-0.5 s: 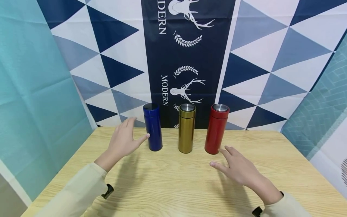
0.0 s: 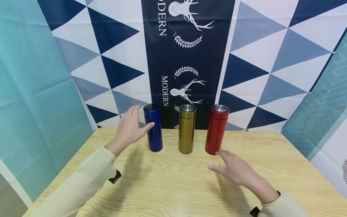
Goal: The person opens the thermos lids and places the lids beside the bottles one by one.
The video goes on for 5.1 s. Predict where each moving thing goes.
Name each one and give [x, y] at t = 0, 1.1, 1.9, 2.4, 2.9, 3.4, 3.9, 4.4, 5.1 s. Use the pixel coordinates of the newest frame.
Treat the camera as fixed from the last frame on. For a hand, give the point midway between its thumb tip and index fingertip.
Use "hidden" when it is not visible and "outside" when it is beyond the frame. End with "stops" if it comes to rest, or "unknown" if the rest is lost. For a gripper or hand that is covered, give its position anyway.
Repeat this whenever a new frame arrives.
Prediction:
blue thermos bottle: [154, 132] [154, 132] [154, 132] [154, 132] [159, 140] [164, 148] [172, 156] [181, 161] [183, 160]
blue thermos lid with black top: [151, 110] [151, 110] [153, 109] [153, 111] [160, 119] [166, 123] [174, 130] [182, 133] [184, 133]
left hand: [152, 114] [159, 105] [161, 111] [162, 113] [167, 120] [173, 127] [182, 135] [191, 137] [195, 135]
right hand: [218, 160] [214, 160] [208, 155] [207, 151] [204, 149] [202, 145] [197, 150] [191, 151] [187, 150]

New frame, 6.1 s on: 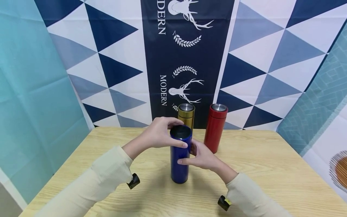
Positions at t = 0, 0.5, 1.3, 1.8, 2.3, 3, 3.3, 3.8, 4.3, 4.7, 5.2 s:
left hand: [190, 135] [184, 130] [189, 133] stops

